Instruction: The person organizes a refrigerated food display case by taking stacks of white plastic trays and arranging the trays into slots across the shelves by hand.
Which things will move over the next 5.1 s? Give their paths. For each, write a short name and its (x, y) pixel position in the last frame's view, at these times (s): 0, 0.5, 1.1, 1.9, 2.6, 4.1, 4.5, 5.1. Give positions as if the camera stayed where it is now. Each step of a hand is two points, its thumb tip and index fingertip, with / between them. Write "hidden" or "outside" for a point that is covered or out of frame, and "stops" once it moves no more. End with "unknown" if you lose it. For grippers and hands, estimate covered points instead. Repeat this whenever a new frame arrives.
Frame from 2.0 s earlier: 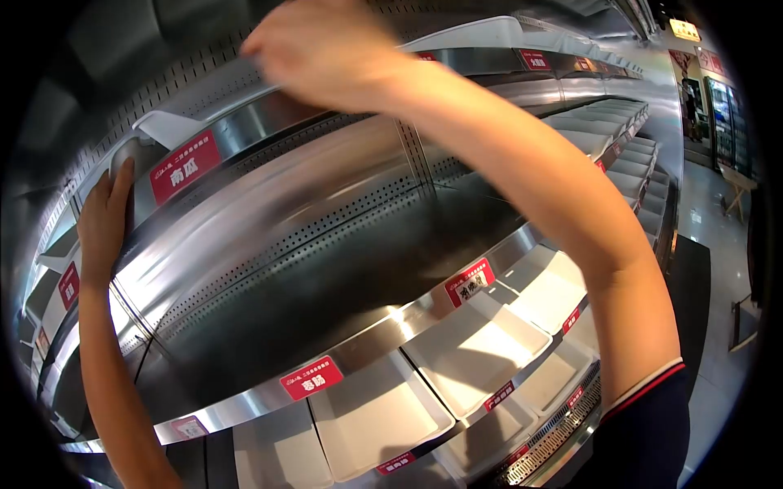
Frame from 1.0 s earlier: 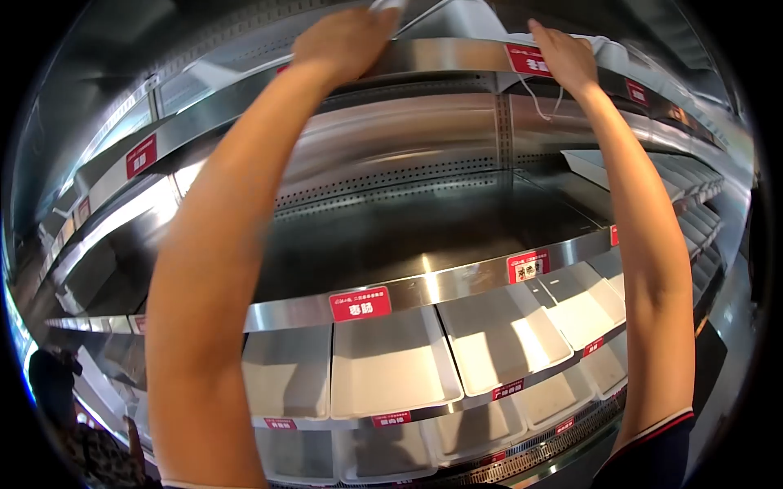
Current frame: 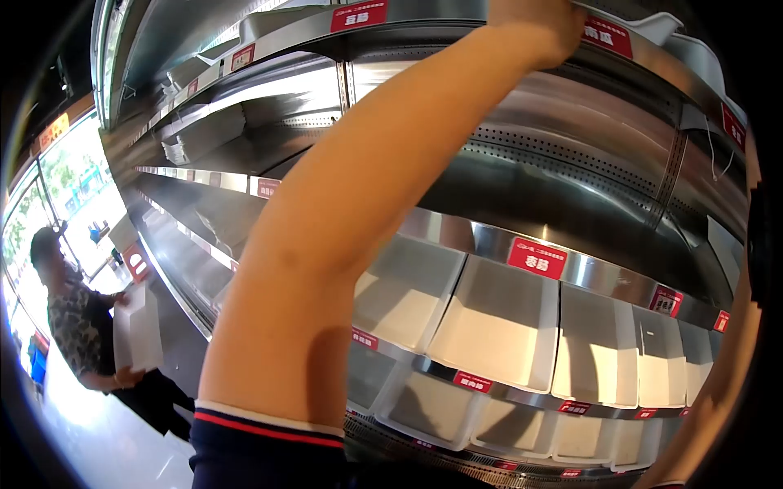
white scoop-front plastic tray: (618, 17) outside outside outside hidden hidden hidden hidden
white scoop-front plastic tray: (269, 24) (216, 61) (270, 26) outside (218, 59) hidden hidden hidden
stack of white scoop-front trays: hidden hidden hidden hidden (157, 103) hidden hidden (157, 269)
left hand: (582, 10)/outside (205, 69)/(193, 64) (207, 77)/(208, 65) (209, 77)/(212, 63) (205, 82)/(204, 71) unknown

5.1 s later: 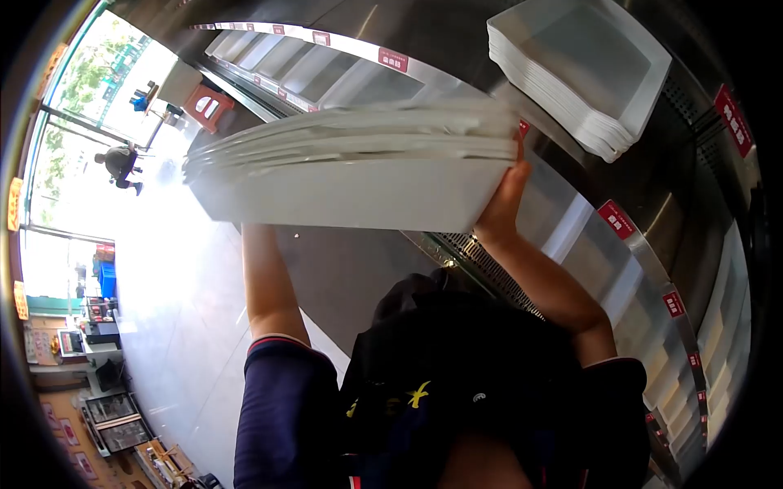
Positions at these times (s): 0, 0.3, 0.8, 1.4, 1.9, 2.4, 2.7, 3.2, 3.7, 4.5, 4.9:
stack of white scoop-front trays: (355, 169) (407, 170) (446, 173) (377, 175) hidden hidden hidden hidden hidden hidden hidden
left hand: (245, 164)/(259, 159) (306, 122)/(318, 124) (365, 118)/(372, 126) (247, 153)/(256, 141) (79, 60)/(88, 49) (193, 136)/(197, 136) (188, 100)/(193, 102) (202, 53)/(207, 54) outside unknown
right hand: (518, 160)/(478, 127) (536, 202)/(514, 182) (552, 220)/(535, 208) (570, 180)/(525, 154) unknown

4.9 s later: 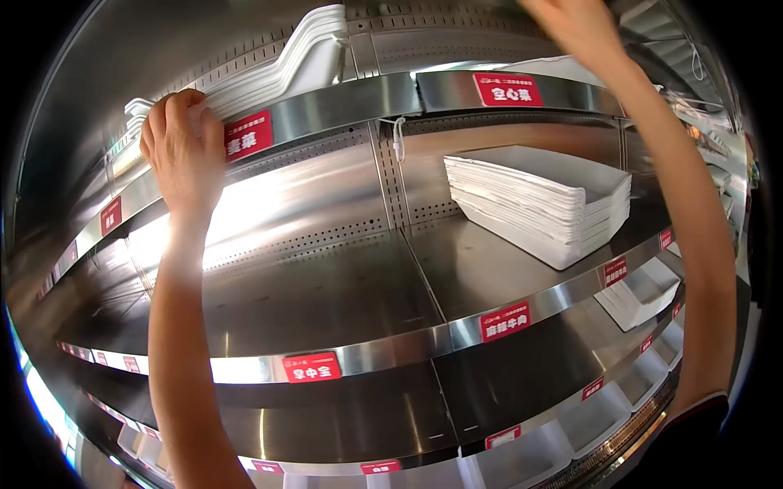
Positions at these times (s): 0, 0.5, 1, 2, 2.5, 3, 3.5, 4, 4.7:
white scoop-front plastic tray: hidden (225, 77) (424, 18) (610, 77) stops
white scoop-front plastic tray: hidden hidden hidden hidden (216, 80) (378, 28) (485, 60) (543, 69) (532, 57)
left hand: (204, 110)/(194, 97) (196, 121)/(187, 99) (196, 119)/(189, 99) (192, 118)/(183, 98) (198, 115)/(187, 98) (204, 114)/(202, 114) (198, 121)/(192, 113) (192, 126)/(180, 109) (203, 116)/(185, 95)
right hand: outside (198, 92)/(210, 87) (421, 14)/(445, 16) (504, 9)/outside (222, 82)/(229, 70) outside (507, 66)/(516, 75) (560, 79)/(573, 83) (223, 119)/(225, 97)

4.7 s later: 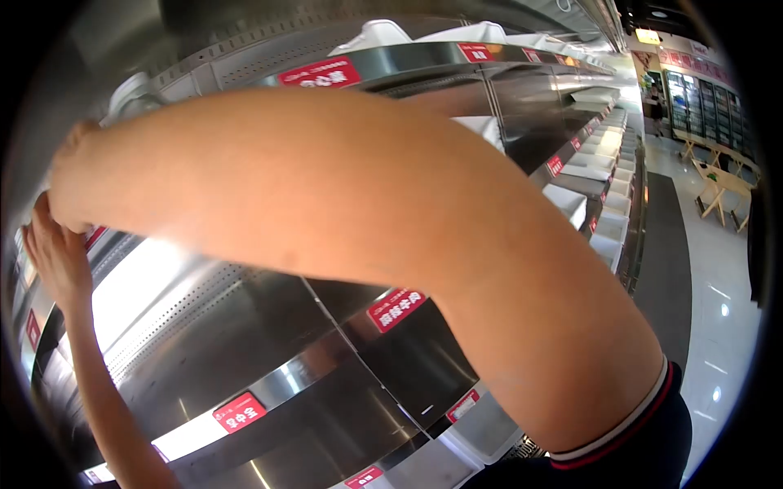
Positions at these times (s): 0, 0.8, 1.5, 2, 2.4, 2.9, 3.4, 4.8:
white scoop-front plastic tray: (379, 34) (379, 34) (379, 34) (379, 34) (379, 34) (500, 42) (494, 38) hidden
white scoop-front plastic tray: hidden hidden (302, 50) (413, 40) (458, 38) (433, 32) (458, 33) (313, 37)

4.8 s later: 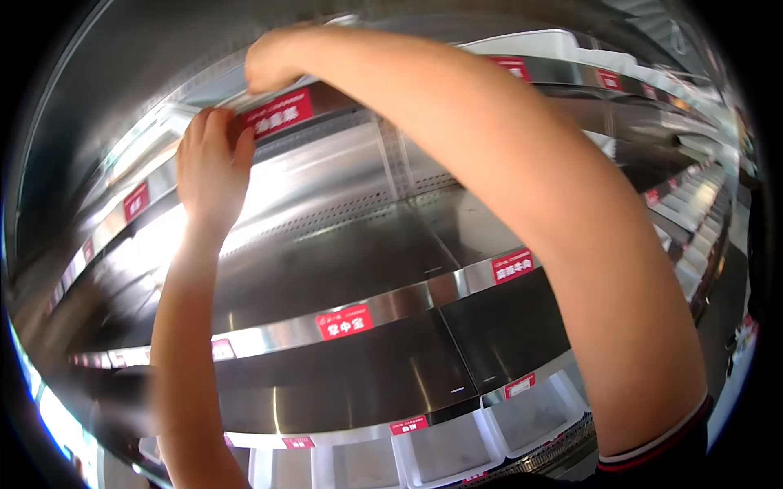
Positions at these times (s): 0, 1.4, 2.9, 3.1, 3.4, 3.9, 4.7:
stack of white scoop-front trays: (263, 79) (230, 96) (311, 53) (311, 53) (311, 53) (279, 86) (196, 114)
white scoop-front plastic tray: hidden hidden hidden (101, 166) (104, 205) (140, 165) (160, 145)
left hand: (243, 128)/(228, 108) (176, 143)/(171, 134) unknown
right hand: (251, 88)/(263, 79) (271, 55)/(276, 44) unknown

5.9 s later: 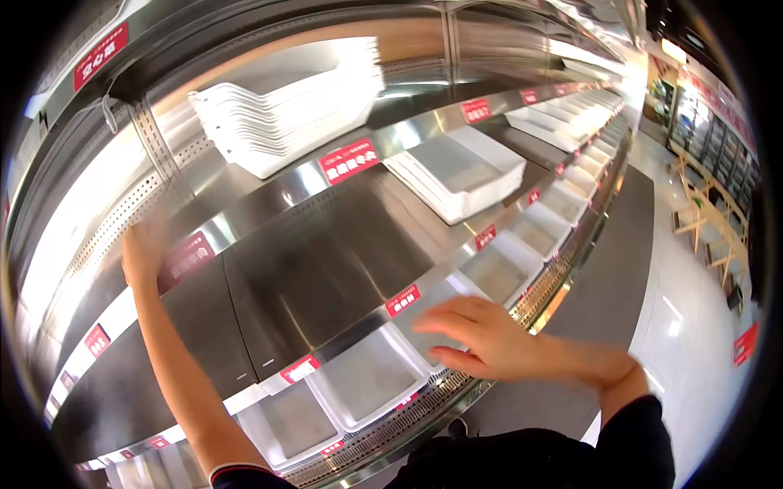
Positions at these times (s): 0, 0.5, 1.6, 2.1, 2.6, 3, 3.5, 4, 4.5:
tall stack of white trays: (291, 108) (291, 108) (260, 136) (240, 148) (212, 143) (224, 130) stops
small stack of white trays: hidden hidden (346, 29) (391, 49) (408, 79) (425, 95) (437, 82) (416, 81) (414, 85)
white scoop-front plastic tray: hidden hidden hidden hidden hidden (427, 65) (460, 28) (521, 63) (531, 68)
left hand: (160, 211)/(154, 229) (155, 231)/(149, 245) (255, 147)/(236, 132) (239, 160)/(208, 152) (207, 175)/(174, 172) (225, 151)/(197, 135) (379, 65)/(364, 77) (357, 77)/(339, 85) (351, 76)/(336, 88)
right hand: (436, 353)/(422, 328) (303, 100)/(313, 82) (375, 37)/(378, 19) (466, 77)/(462, 48) (428, 109)/(442, 95) (450, 78)/(453, 76) (490, 24)/(492, 24) (553, 67)/(556, 66) (557, 80)/(554, 79)

